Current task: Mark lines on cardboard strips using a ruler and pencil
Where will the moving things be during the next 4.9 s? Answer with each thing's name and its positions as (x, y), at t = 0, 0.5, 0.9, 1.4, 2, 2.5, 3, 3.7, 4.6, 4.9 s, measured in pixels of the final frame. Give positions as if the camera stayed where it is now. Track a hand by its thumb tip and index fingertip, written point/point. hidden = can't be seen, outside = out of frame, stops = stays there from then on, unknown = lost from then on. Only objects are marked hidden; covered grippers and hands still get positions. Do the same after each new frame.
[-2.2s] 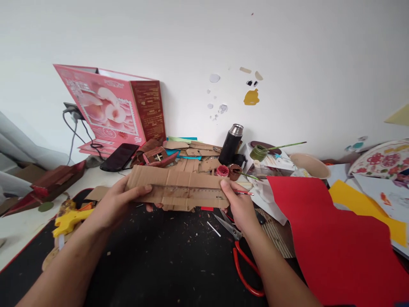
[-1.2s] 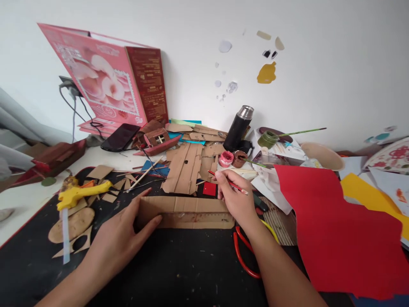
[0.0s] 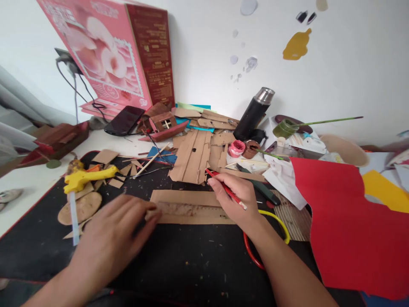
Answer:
clear plastic ruler: (193, 211) (192, 205) (189, 204) (188, 200) (187, 195) (185, 192) (185, 192) (185, 197) (187, 202) (186, 202)
red pencil: (226, 188) (229, 180) (226, 178) (222, 179) (223, 179) (224, 180) (224, 181) (220, 182) stops
left hand: (160, 214)/(157, 211) (174, 239)/(183, 210) (169, 235)/(179, 209) (164, 230)/(176, 205) (164, 226)/(171, 200) (161, 220)/(168, 201) (160, 219)/(169, 199) (158, 222)/(169, 202) (155, 224)/(170, 204) (155, 224)/(169, 205)
right hand: (211, 179)/(210, 188) (214, 168)/(214, 185) (217, 166)/(216, 182) (212, 167)/(213, 185) (213, 168)/(212, 187) (213, 171)/(211, 188) (212, 172)/(210, 188) stops

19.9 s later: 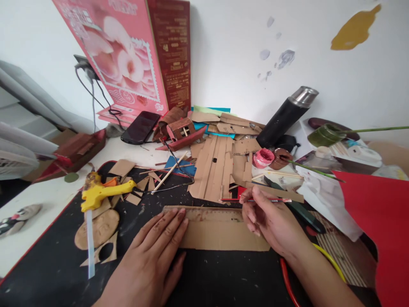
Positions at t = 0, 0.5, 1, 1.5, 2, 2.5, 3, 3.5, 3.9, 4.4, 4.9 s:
red pencil: (256, 200) (257, 204) (259, 206) (263, 204) (263, 205) (266, 205) (262, 205) (254, 200) (251, 197) stops
right hand: (254, 184)/(241, 202) (253, 190)/(240, 204) (258, 190)/(239, 203) (267, 187)/(244, 200) (270, 189)/(244, 201) (278, 186)/(247, 199) (268, 190)/(245, 202) (257, 183)/(244, 199) (251, 183)/(242, 200) (249, 185)/(240, 201) (247, 185)/(239, 202)

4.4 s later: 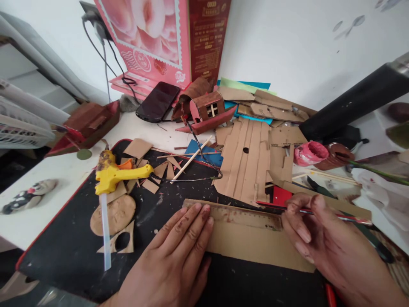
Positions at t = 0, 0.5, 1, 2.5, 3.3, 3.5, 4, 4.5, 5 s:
red pencil: (312, 211) (313, 213) (310, 212) (315, 218) (315, 222) (318, 222) (324, 223) (317, 225) (294, 231)
left hand: (209, 256)/(214, 221) (204, 255)/(214, 221) (199, 251)/(213, 220) (201, 253)/(217, 220) stops
right hand: (308, 193)/(285, 210) (311, 195)/(286, 211) (311, 195)/(285, 210) (311, 201)/(284, 214) (315, 204)/(285, 218) (317, 204)/(284, 217) (327, 205)/(289, 211) (317, 205)/(292, 216) (292, 208)/(263, 223)

